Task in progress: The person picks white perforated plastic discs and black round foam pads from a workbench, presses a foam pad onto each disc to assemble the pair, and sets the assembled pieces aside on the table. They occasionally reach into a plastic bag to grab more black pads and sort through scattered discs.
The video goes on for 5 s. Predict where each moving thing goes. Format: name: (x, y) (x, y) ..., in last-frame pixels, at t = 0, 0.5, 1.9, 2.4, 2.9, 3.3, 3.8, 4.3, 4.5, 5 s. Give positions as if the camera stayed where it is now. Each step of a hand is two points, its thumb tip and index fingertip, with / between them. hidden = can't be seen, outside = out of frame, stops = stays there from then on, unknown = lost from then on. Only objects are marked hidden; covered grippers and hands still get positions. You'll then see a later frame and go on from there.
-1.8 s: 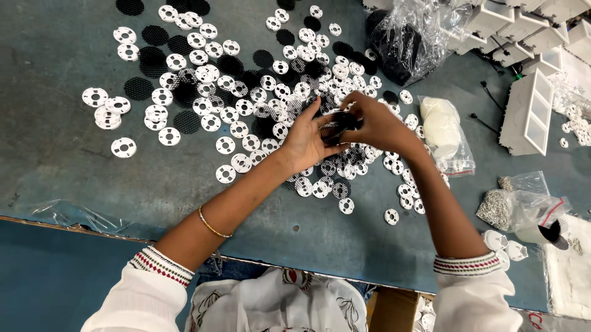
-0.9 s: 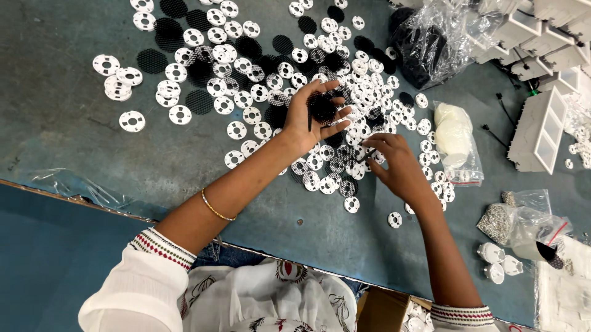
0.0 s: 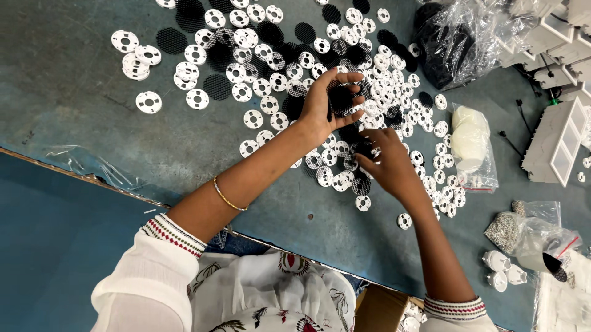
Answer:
stack of black mesh pads: (340, 98) (332, 90) (350, 102) (351, 102) (353, 102) (354, 102) (356, 100) stops
small bunch of black mesh pads: (364, 146) (354, 133) hidden hidden hidden hidden hidden hidden hidden hidden
black round mesh pads: (361, 185) (361, 185) (361, 185) (361, 185) (361, 185) (361, 185) (365, 185) (379, 152) (381, 149) (387, 141)
left hand: (333, 69)/(359, 78) (319, 57)/(349, 67) (347, 77)/(365, 87) unknown
right hand: (356, 158)/(361, 132) (344, 144)/(353, 118) (359, 202)/(353, 184) (309, 264)/(314, 254) (326, 259)/(332, 243) (353, 288)/(342, 271) (358, 196)/(367, 170) (373, 162)/(382, 139) (376, 160)/(384, 139) (378, 153)/(386, 128)

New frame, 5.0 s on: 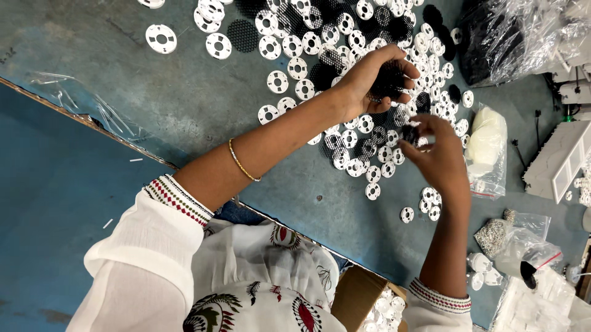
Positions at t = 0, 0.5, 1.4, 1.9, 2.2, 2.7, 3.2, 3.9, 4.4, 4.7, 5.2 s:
stack of black mesh pads: (389, 80) (388, 78) (387, 73) (385, 68) (385, 69) (383, 69) (385, 71) (384, 67) (381, 64) (378, 61) (373, 63)
black round mesh pads: (410, 135) (394, 118) (384, 114) (383, 111) (383, 111) (380, 110) (372, 148) (370, 143) (336, 145) (334, 143) (345, 137)
left hand: (402, 51)/(411, 76) (399, 48)/(410, 73) (398, 43)/(410, 68) (396, 38)/(408, 63) (395, 39)/(407, 64) (394, 39)/(406, 64) (394, 40)/(406, 67) (395, 38)/(409, 62) (389, 32)/(400, 55) (383, 28)/(396, 51) (377, 28)/(392, 47)
right hand: (397, 144)/(410, 120) (392, 136)/(396, 105) (379, 130)/(391, 102) (371, 124)/(385, 97) (372, 124)/(385, 102) (370, 125)/(389, 100) (366, 162)/(373, 133) (355, 157)/(365, 127) (321, 160)/(337, 122) (316, 164)/(333, 124) (334, 154)/(342, 122)

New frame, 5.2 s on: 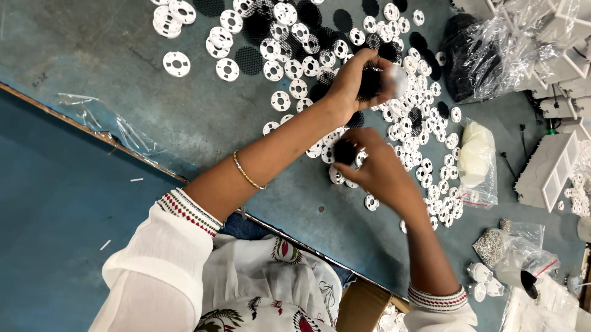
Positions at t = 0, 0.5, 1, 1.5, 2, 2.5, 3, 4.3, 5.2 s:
stack of black mesh pads: (370, 82) (377, 101) (370, 103) (366, 105) (365, 102) (362, 101) (359, 101) (345, 92) (348, 79)
black round mesh pads: (416, 116) (417, 117) (419, 118) (413, 122) (456, 96) (437, 106) (435, 57) (440, 56) (460, 73)
left hand: (373, 51)/(387, 67) (376, 67)/(402, 82) (374, 72)/(392, 88) (371, 73)/(390, 89) (370, 72)/(386, 88) (369, 72)/(383, 87) (366, 72)/(379, 86) (355, 68)/(365, 78) (358, 52)/(371, 60)
right hand: (338, 167)/(345, 136) (410, 102)/(429, 69) (412, 138)/(415, 109) (408, 138)/(411, 112) (450, 98)/(450, 91) (434, 107)/(438, 102) (437, 63)/(438, 42) (437, 63)/(448, 51) (458, 70)/(461, 53)

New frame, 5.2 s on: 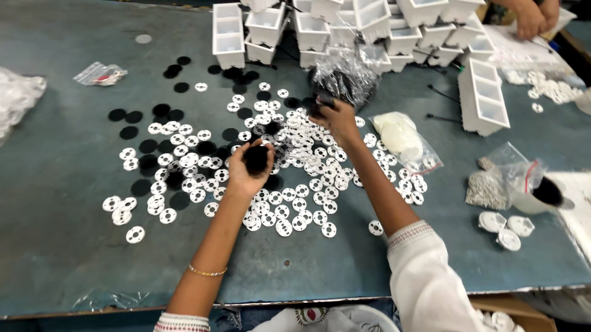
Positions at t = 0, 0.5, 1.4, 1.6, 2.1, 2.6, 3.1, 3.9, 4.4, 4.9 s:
stack of black mesh pads: (256, 160) (303, 131) (359, 128) (370, 127) (377, 129) (398, 71) (364, 55) hidden hidden hidden
left hand: (249, 141)/(261, 139) (286, 114)/(297, 106) (409, 104)/(381, 80) (387, 52)/(373, 28) (356, 59)/(356, 53) (353, 95)/(362, 88) (355, 86)/(357, 86) (290, 121)/(278, 110) (289, 163)/(286, 140) (284, 148)/(282, 143)
right hand: (319, 103)/(313, 94) (321, 123)/(320, 104) (389, 113)/(369, 97) (391, 114)/(375, 100) (395, 118)/(381, 104) (424, 54)/(405, 37) (361, 19)/(348, 22) (353, 156)/(360, 146) (348, 166)/(353, 153) (356, 160)/(355, 156)

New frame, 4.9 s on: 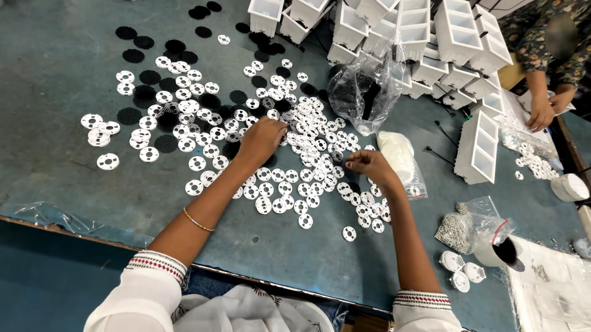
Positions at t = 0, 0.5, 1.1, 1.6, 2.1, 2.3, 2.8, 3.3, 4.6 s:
second stack of black mesh pads: (283, 129) (248, 115) (282, 139) (284, 140) (281, 141) (280, 137) (297, 160) (304, 165) (300, 159)
black round mesh pads: (351, 166) (343, 155) (352, 148) (372, 163) (359, 185) (360, 183) (369, 181) (367, 164) hidden
left hand: (285, 130)/(284, 126) (247, 96)/(250, 109) (286, 151)/(279, 130) (286, 147)/(274, 129) (287, 149)/(275, 133) (288, 146)/(278, 132) (306, 148)/(305, 152) (310, 151)/(314, 155) (302, 142)/(316, 152)
right hand: (348, 167)/(347, 163) (336, 167)/(338, 150) (349, 156)/(353, 141) (379, 159)/(369, 154) (356, 199)/(352, 180) (356, 200)/(355, 181) (362, 197)/(365, 184) (356, 177)/(358, 172) (285, 162)/(287, 144)

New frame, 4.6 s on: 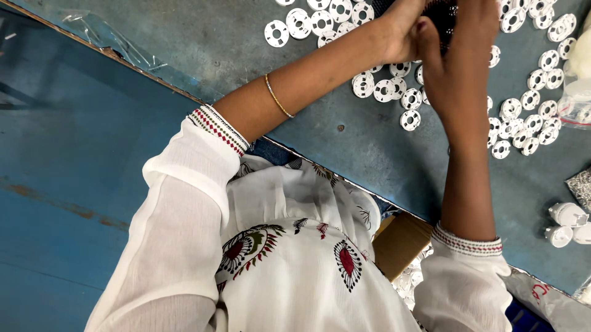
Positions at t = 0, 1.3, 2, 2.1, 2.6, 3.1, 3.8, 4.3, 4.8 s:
second stack of black mesh pads: (441, 20) outside outside outside outside outside outside outside outside
left hand: outside/(463, 9) outside outside outside outside outside outside outside outside
right hand: (427, 25)/outside (492, 5)/outside outside outside outside outside outside outside outside

